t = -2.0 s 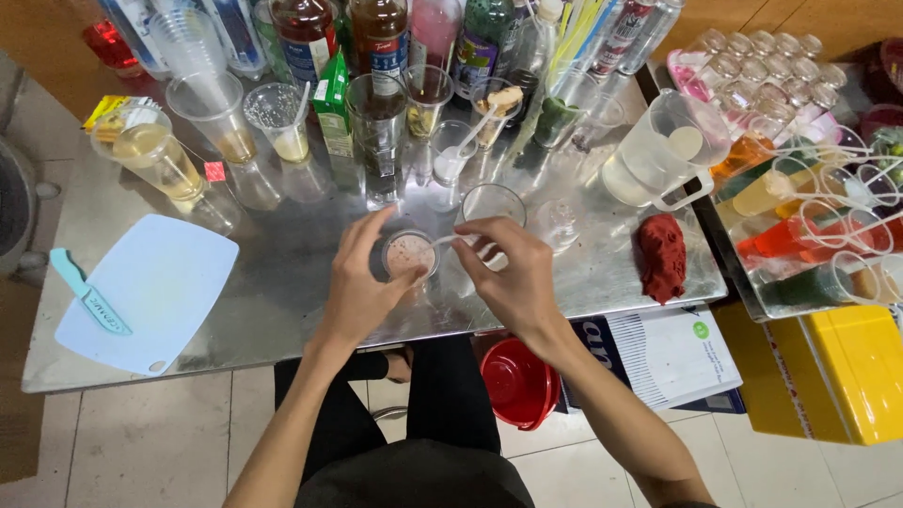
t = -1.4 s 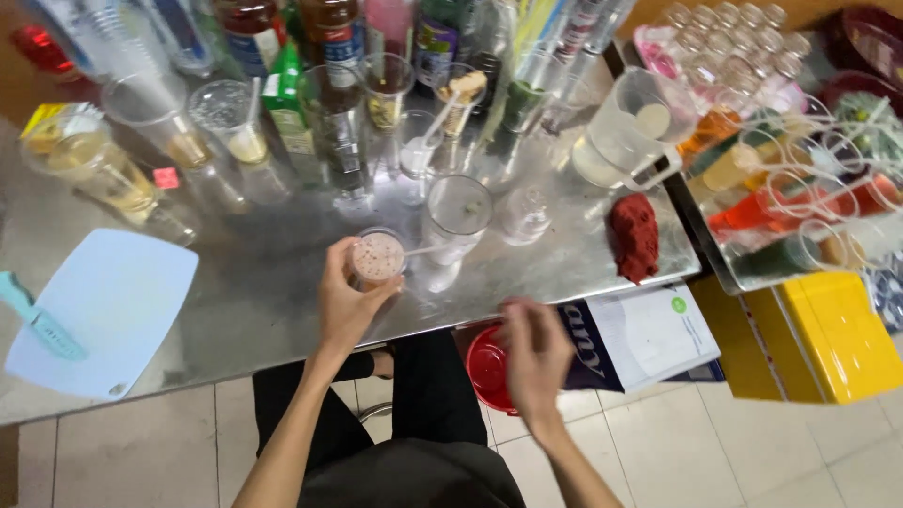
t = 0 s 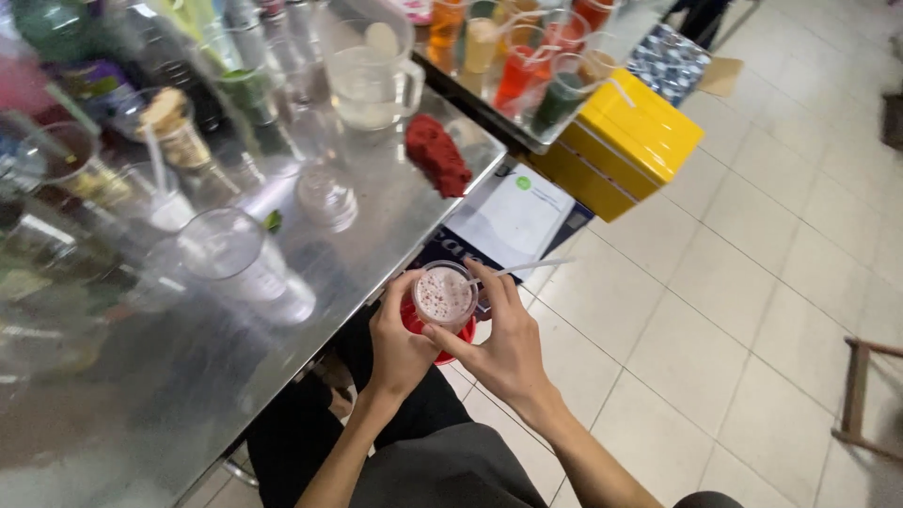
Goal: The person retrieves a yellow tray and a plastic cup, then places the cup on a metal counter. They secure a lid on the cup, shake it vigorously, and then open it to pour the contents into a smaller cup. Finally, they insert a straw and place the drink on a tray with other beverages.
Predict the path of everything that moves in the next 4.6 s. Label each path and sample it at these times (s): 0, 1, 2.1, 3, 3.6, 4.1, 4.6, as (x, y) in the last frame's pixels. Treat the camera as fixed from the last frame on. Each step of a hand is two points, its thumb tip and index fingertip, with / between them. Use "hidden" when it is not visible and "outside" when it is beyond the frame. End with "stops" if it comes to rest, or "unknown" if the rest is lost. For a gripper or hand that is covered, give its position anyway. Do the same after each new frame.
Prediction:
small plastic cup of frothy pink drink: (443, 298) (684, 109) (615, 39) stops
white bendy straw: (516, 268) hidden (664, 11) outside outside outside hidden
left hand: (462, 324)/(425, 268) (513, 199)/(505, 172) (480, 209)/(481, 195) (457, 211)/(460, 199) (348, 307)/(352, 300) (265, 369)/(267, 364) (183, 414)/(182, 407)
right hand: (423, 330)/(469, 261) (669, 111)/(714, 84) (601, 44)/(622, 23) (635, 40)/(654, 12) (595, 212)/(593, 210) (588, 88)/(599, 78) (606, 134)/(628, 131)

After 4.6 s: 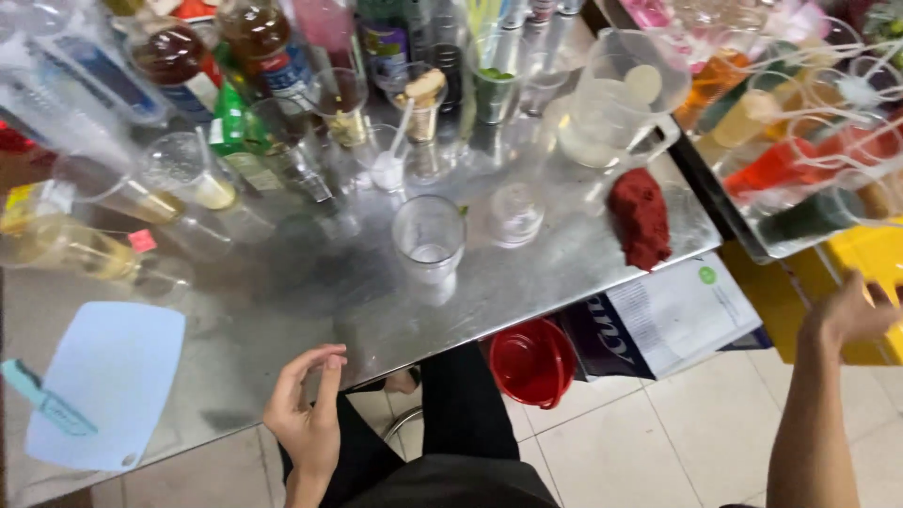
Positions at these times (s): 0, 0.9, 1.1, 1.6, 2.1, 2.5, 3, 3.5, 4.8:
tall clear plastic shaker cup: (430, 240) (376, 260) (337, 270) (320, 250) (257, 216) stops
small green lime piece: (463, 210) (463, 210) (463, 210) (442, 265) (416, 332) (460, 384) (584, 389) outside hidden
left hand: (334, 358)/(335, 350) (316, 403)/(319, 396) (310, 382)/(301, 369) (365, 282)/(283, 252) (296, 270)/(214, 275) (457, 410)/(456, 392) (569, 382)/(575, 375) (874, 425)/(863, 388) outside
right hand: (856, 273)/(893, 283) (345, 290)/(402, 211) (329, 323)/(360, 225) (446, 234)/(433, 205) (411, 334)/(411, 310) (458, 382)/(468, 363) (569, 386)/(588, 369) (886, 435)/outside outside

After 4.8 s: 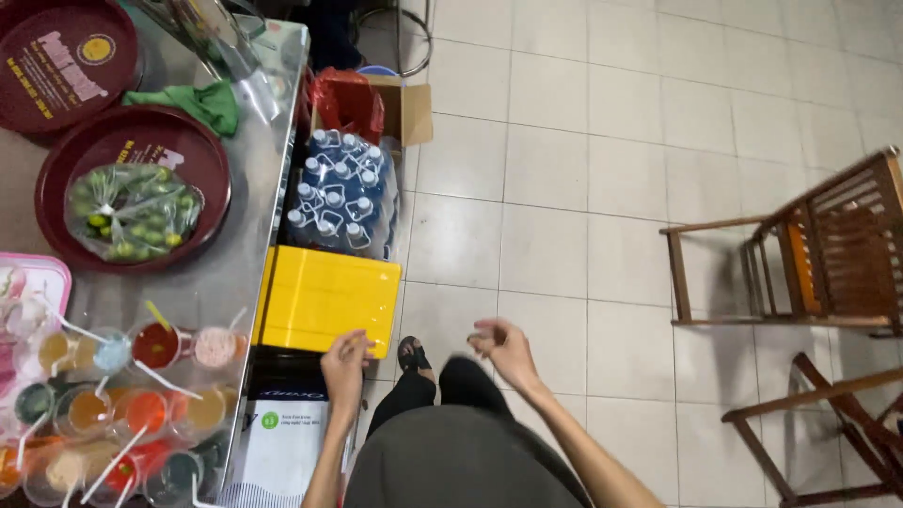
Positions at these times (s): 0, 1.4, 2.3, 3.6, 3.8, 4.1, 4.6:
left hand: (365, 336)/(367, 331) (366, 233)/(367, 233) outside outside outside outside outside
right hand: (471, 338)/(476, 324) (387, 149)/(385, 161) (353, 499)/(359, 496) outside outside outside outside

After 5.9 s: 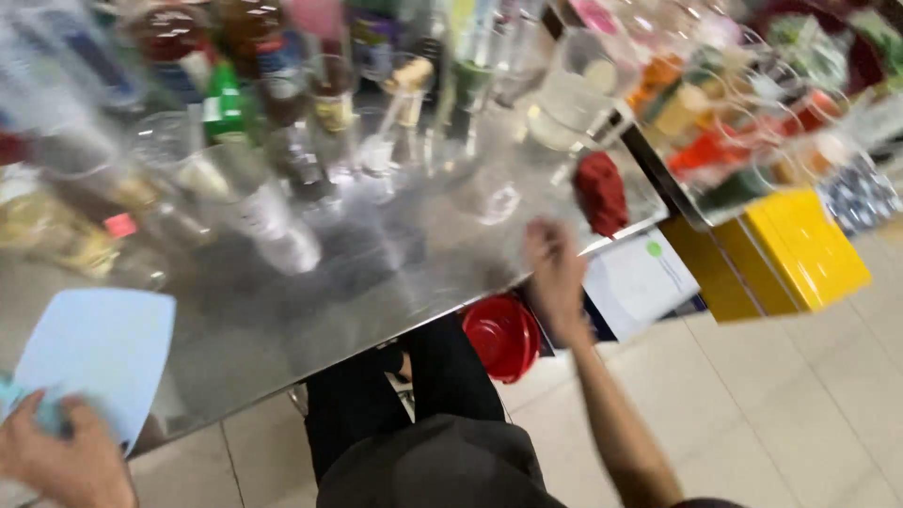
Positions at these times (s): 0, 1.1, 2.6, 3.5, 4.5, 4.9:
clear domed shaker lid: (494, 195) (467, 186) (311, 286) (166, 343) (177, 333) (199, 341)
dark red cloth: (600, 192) (529, 166) (461, 188) (307, 281) (461, 204) (417, 184)
left hand: (72, 408)/(49, 395) (490, 203)/(471, 162) (260, 280)/(309, 264) (89, 354)/(159, 322) (106, 348)/(174, 313) (129, 351)/(184, 319)
right hand: (528, 233)/(527, 230) (516, 184)/(520, 164) (312, 307)/(299, 249) (318, 305)/(296, 272) (462, 221)/(448, 201) (423, 200)/(406, 188)

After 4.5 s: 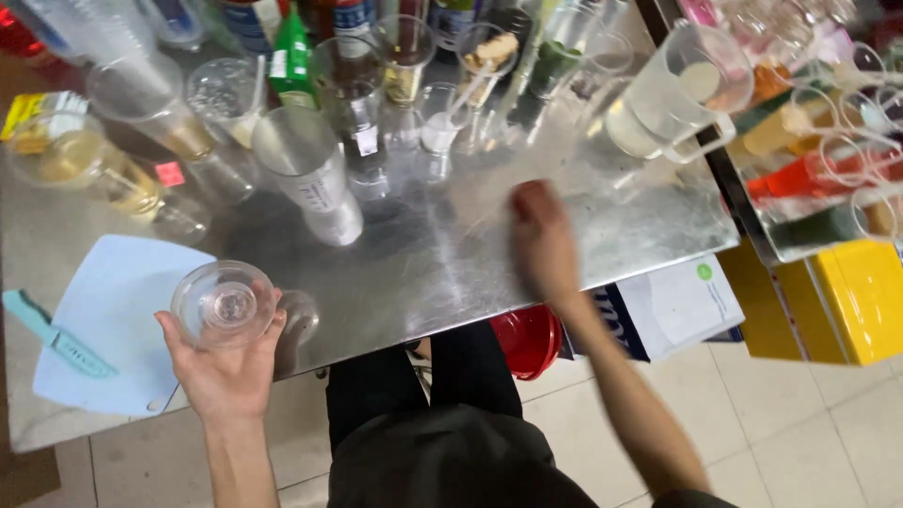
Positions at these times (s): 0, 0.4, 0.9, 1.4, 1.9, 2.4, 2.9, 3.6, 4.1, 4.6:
clear domed shaker lid: (224, 305) (245, 316) (264, 317) (256, 327) (302, 312) (355, 305) (472, 210) (503, 175) stops
dark red cloth: (529, 206) (487, 179) (398, 239) (384, 242) (611, 204) (624, 224) stops
teal ceramic knife: (56, 336) (56, 336) (56, 336) (56, 336) (56, 336) (56, 336) (56, 336) (56, 336) (102, 335) (170, 328)
left hand: (157, 316)/(222, 283) (180, 323)/(232, 289) (200, 321)/(252, 292) (190, 333)/(245, 306) (246, 307)/(286, 289) (307, 295)/(341, 277) (297, 307)/(292, 291) (87, 383)/(82, 378) (130, 348)/(117, 364) (181, 353)/(164, 343)
right hand: (523, 223)/(511, 199) (485, 194)/(470, 179) (393, 261)/(378, 231) (398, 263)/(372, 238) (591, 213)/(609, 183) (331, 360)/(350, 250) (447, 234)/(503, 160) (454, 210)/(525, 162) (271, 208)/(348, 132) (274, 198)/(343, 131)

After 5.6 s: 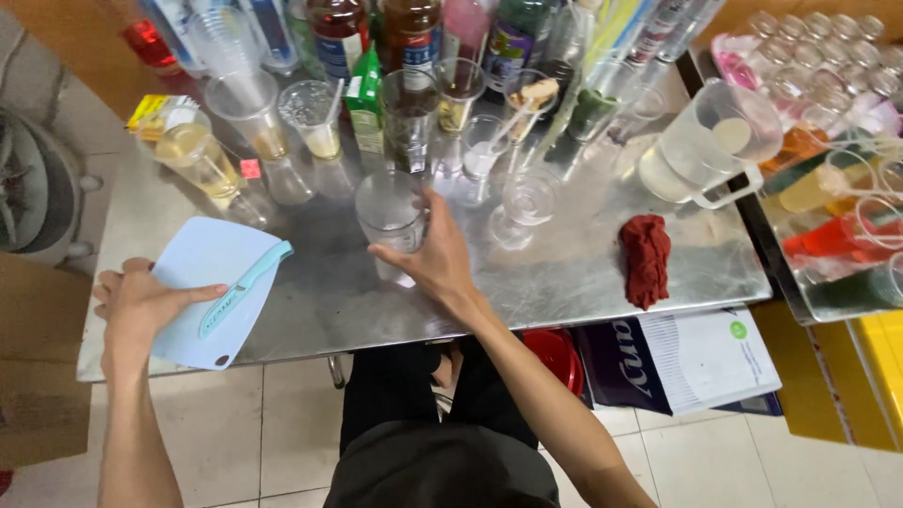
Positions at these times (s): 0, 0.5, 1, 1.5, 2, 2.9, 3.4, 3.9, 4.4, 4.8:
tall clear plastic shaker cup: (392, 219) (391, 215) (391, 215) (391, 215) (391, 215) (391, 215) (391, 215) (402, 215) (316, 269) (129, 300)
clear domed shaker lid: (529, 199) (529, 199) (522, 201) (383, 175) (385, 186) (385, 186) (385, 186) (403, 188) (318, 245) (101, 264)
light blue cutting board: (209, 291) (225, 293) (245, 297) (269, 300) (262, 301) (289, 298) (244, 330) (289, 346) (174, 350) outside
teal ceramic knife: (246, 286) (266, 281) (289, 279) (317, 271) (355, 264) (271, 299) (204, 368) (243, 380) (148, 408) outside
left hand: (229, 291)/(150, 268) (228, 288)/(143, 287) (216, 285)/(208, 282) (220, 300)/(224, 293) (221, 305)/(221, 299) (249, 290)/(272, 296) (193, 332)/(218, 343) (242, 342)/(247, 346) (143, 365)/(141, 363) outside
right hand: (370, 252)/(420, 187) (509, 190)/(567, 158) (491, 217)/(549, 164) (364, 220)/(392, 123) (381, 268)/(405, 258) (295, 326)/(305, 316) (393, 261)/(434, 220) (375, 236)/(422, 148) (301, 304)/(321, 195) (77, 344)/(125, 210)

